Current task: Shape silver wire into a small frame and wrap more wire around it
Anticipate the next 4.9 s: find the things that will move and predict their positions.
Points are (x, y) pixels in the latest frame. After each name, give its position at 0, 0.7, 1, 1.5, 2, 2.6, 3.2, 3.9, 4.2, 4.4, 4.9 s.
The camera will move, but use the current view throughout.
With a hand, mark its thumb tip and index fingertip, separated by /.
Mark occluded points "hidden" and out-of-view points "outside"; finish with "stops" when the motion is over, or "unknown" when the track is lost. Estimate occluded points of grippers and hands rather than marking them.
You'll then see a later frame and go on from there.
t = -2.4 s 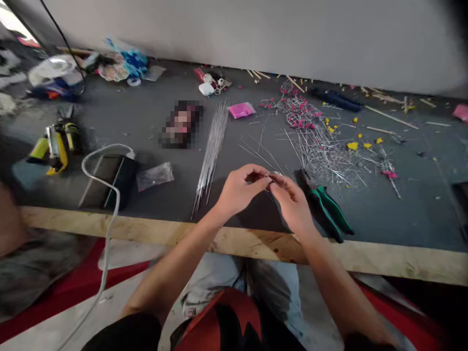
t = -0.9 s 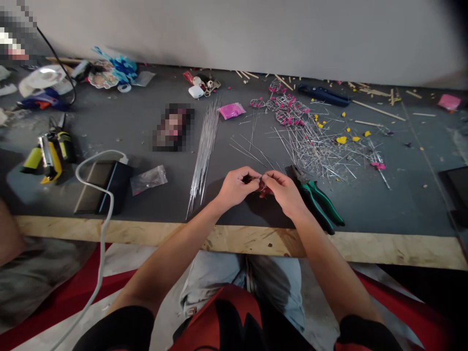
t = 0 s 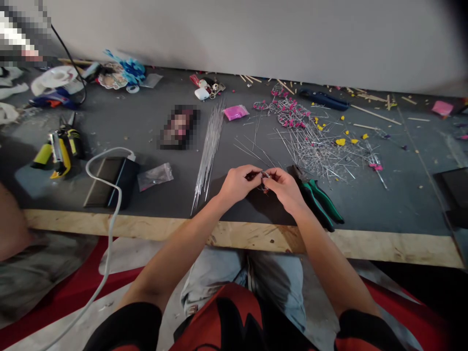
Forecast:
left hand: (260, 176)/(263, 173) (258, 176)/(262, 176) (256, 178)/(261, 177) (256, 178)/(260, 180) (259, 177)/(264, 178) (257, 178)/(261, 179) (255, 179)/(260, 183) (257, 180)/(260, 183) (254, 181)/(259, 181) (255, 180)/(258, 181) (255, 182)/(255, 184)

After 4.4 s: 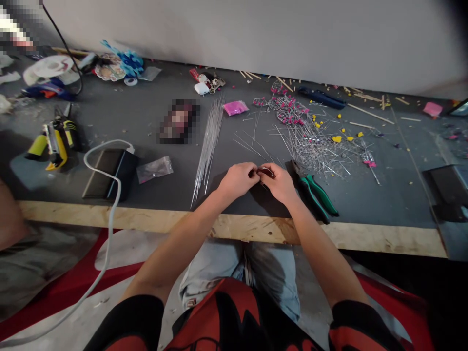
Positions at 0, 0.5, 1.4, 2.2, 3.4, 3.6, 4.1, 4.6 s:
small round silver wire frame: (263, 172) (262, 172) (261, 170) (264, 162) (249, 151) (234, 145) stops
left hand: (254, 175)/(257, 175) (254, 176)/(254, 178) (253, 171)/(254, 172) (259, 162)/(261, 165) (241, 153)/(243, 153) (229, 147)/(230, 148) stops
right hand: (259, 173)/(258, 170) (259, 175)/(257, 173) (259, 171)/(258, 166) (276, 160)/(272, 158) (263, 180)/(262, 181) (261, 178)/(259, 179) (262, 202)/(257, 202) (254, 216)/(245, 214)

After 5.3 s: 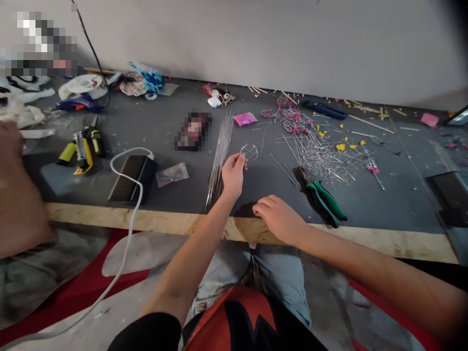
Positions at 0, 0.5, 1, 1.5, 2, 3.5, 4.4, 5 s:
small round silver wire frame: (249, 153) (261, 156) (275, 163) (270, 162) stops
thin silver wire piece: (281, 176) (296, 153) (280, 161) (274, 163) (276, 162) (276, 159) (273, 164) (273, 163)
left hand: (243, 155)/(245, 156) (255, 158)/(256, 159) (269, 161)/(270, 160) (267, 157)/(268, 156) (269, 159)/(269, 157) (267, 157)/(268, 157) (266, 156)/(266, 160) (269, 158)/(268, 160)
right hand: (261, 214)/(256, 217) (302, 153)/(304, 152) (285, 160)/(287, 161) (279, 163)/(279, 164) (281, 161)/(281, 163) (282, 161)/(280, 161) (278, 165)/(276, 165) (276, 165)/(274, 165)

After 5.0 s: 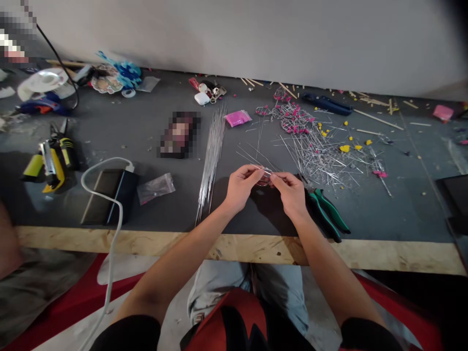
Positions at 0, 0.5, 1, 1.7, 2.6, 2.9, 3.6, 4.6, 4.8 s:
small round silver wire frame: (265, 176) (266, 176) (263, 187) (247, 213) (255, 240) (250, 233) (260, 240) (256, 229) (247, 218)
green-handled pliers: (320, 202) (320, 202) (320, 208) (332, 231) (295, 257) (295, 253) (285, 260) (283, 242) (284, 236)
thin silver wire piece: (268, 175) (270, 174) (268, 187) (265, 212) (273, 241) (269, 235) (281, 241) (277, 229) (278, 225)
left hand: (264, 170)/(263, 171) (261, 169)/(260, 170) (259, 179)/(259, 179) (238, 207)/(237, 205) (246, 245)/(244, 241) (240, 236)/(237, 236) (251, 246)/(246, 251) (248, 233)/(245, 234) (238, 213)/(235, 215)
right hand: (272, 176)/(270, 175) (276, 175)/(275, 175) (318, 192)/(323, 183) (327, 239)/(321, 229) (289, 284)/(282, 251) (289, 281)/(282, 251) (280, 285)/(272, 263) (279, 261)/(273, 251) (283, 256)/(275, 235)

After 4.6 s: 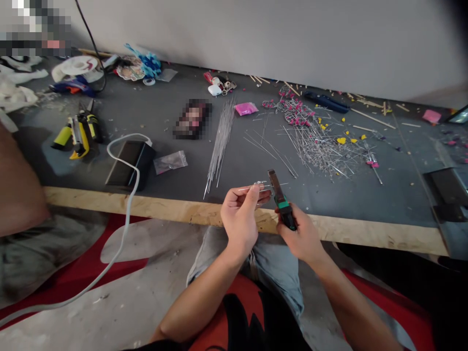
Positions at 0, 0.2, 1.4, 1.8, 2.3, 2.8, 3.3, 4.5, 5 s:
small round silver wire frame: (263, 185) (255, 179) (278, 176) (277, 150) (268, 149) stops
green-handled pliers: (284, 206) (285, 200) (319, 183) stops
left hand: (256, 186)/(252, 191) (248, 173)/(244, 177) (279, 166)/(274, 170) (277, 144)/(272, 149) (266, 143)/(262, 147) (267, 145)/(262, 147) stops
right hand: (279, 224)/(275, 215) (283, 218)/(277, 202) (290, 179)/(287, 184) (313, 145)/(313, 143) (274, 150)/(271, 149) (278, 149)/(275, 150) stops

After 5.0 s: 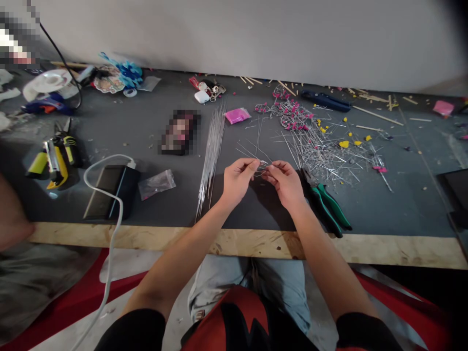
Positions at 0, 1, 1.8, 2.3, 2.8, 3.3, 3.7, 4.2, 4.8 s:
right hand: (271, 167)/(273, 164) (267, 168)/(264, 166) (265, 171)/(264, 173) (268, 168)/(266, 171) (268, 169)/(267, 170) (269, 168)/(267, 170) (262, 174)/(264, 169) (264, 171)/(262, 168) (267, 170)/(266, 170)

